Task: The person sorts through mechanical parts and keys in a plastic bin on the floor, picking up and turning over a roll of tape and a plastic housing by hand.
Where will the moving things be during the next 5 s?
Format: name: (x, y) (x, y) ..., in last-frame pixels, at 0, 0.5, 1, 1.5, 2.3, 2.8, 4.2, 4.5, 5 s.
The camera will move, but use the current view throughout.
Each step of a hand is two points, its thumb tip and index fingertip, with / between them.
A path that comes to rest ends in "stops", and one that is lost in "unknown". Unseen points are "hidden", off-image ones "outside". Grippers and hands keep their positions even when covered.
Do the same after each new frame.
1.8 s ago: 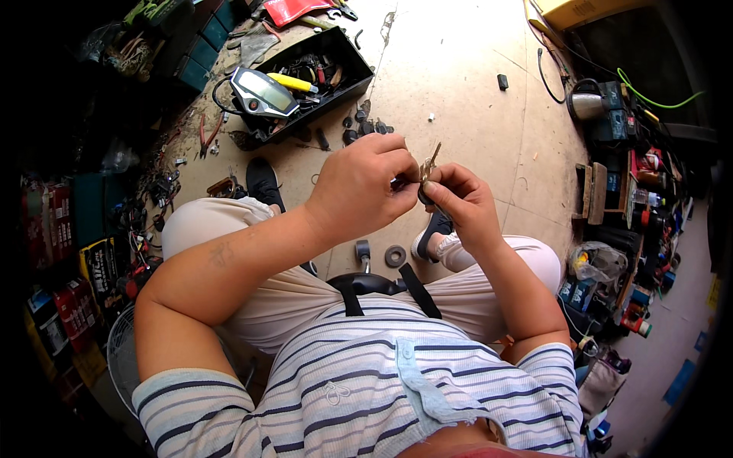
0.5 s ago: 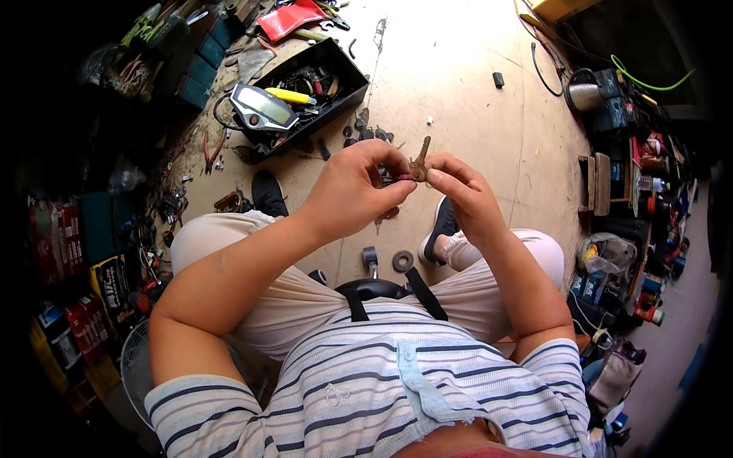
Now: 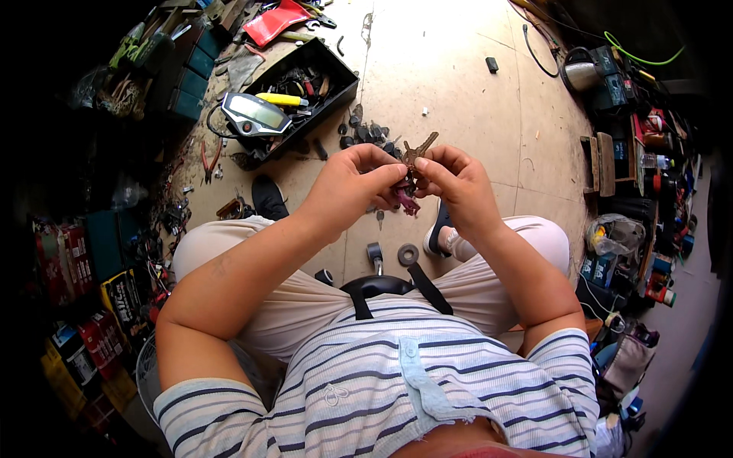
bunch of keys with maroon cord: (410, 175) (405, 186) (406, 171) (411, 163) (410, 251) (399, 271) (396, 207) (389, 206) (372, 237)
left hand: (402, 170)/(400, 171) (399, 179)/(395, 177) (404, 184)/(398, 172) (407, 182)/(398, 170) (404, 278)/(397, 269) (392, 294)/(372, 296) (382, 211)/(386, 203) (373, 204)/(376, 197) (369, 248)/(367, 239)
right hand: (423, 161)/(418, 166) (411, 172)/(408, 172) (410, 169)/(411, 177) (407, 159)/(403, 175) (414, 250)/(414, 262) (409, 286)/(405, 289) (394, 221)/(392, 232) (390, 212)/(390, 220) (383, 264)/(387, 259)

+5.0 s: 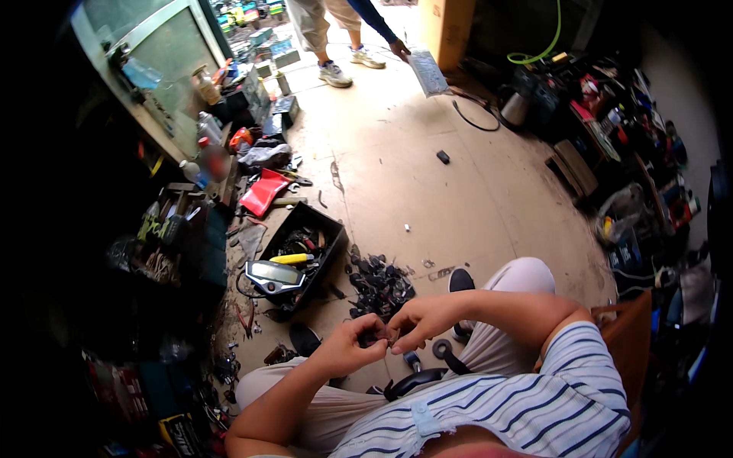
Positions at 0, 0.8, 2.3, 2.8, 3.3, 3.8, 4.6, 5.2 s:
bunch of keys with maroon cord: (384, 337) (391, 322) (394, 295) (395, 294) (392, 289) (394, 284) (387, 280) (393, 275)
left hand: (384, 345)/(382, 340) (387, 325)/(386, 317) (384, 290)/(385, 287) (394, 303)/(392, 294) (389, 298)/(382, 290) (390, 296)/(385, 289) (391, 288)/(384, 282) (390, 290)/(383, 279)
right hand: (396, 351)/(403, 349) (397, 333)/(398, 327) (406, 286)/(402, 298) (405, 290)/(404, 299) (406, 290)/(407, 283) (411, 287)/(410, 272) (403, 289)/(410, 271) (406, 269)/(403, 263)

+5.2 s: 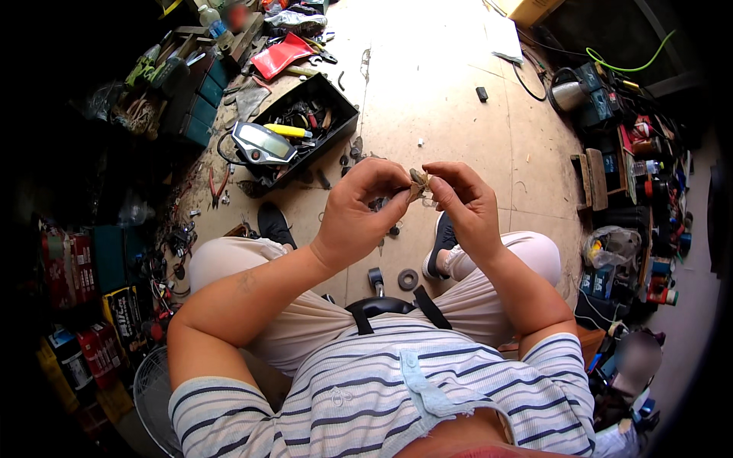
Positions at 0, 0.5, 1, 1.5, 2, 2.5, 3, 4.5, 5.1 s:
bunch of keys with maroon cord: (417, 182) (412, 184) (415, 191) (408, 196) (409, 195) (410, 194) (410, 198) stops
left hand: (408, 198)/(406, 182) (404, 195)/(402, 187) (407, 193)/(405, 178) (396, 180)/(404, 171) (402, 189)/(405, 181) (404, 188)/(407, 181) (404, 187)/(413, 179) (417, 200)/(418, 191) (412, 209)/(401, 198)
right hand: (434, 182)/(430, 173) (422, 199)/(426, 195) (431, 191)/(421, 172) (426, 193)/(420, 176) (432, 182)/(430, 174) (435, 186)/(436, 179) (438, 189)/(439, 176) (435, 199)/(435, 192) (427, 207)/(427, 203)

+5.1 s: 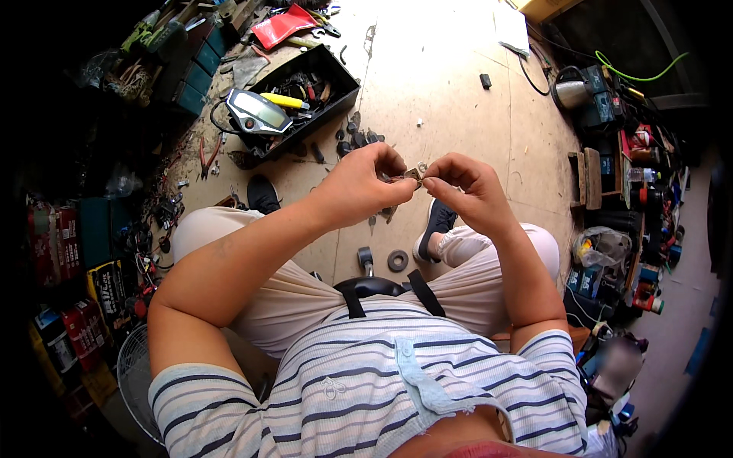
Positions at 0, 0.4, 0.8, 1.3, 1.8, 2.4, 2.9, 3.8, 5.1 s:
left hand: (413, 185)/(402, 174) (412, 184)/(402, 177) (406, 161)/(409, 170) (398, 154)/(406, 164) (398, 161)/(404, 177) (407, 178)/(404, 170) (407, 189)/(404, 158) (401, 170)/(399, 174) (404, 175)/(396, 172)
right hand: (429, 185)/(429, 180) (427, 192)/(426, 194) (443, 166)/(438, 167) (419, 184)/(422, 167) (433, 173)/(419, 177) (425, 187)/(418, 177) (425, 185)/(429, 172) (419, 197)/(424, 185) (419, 182)/(423, 180)

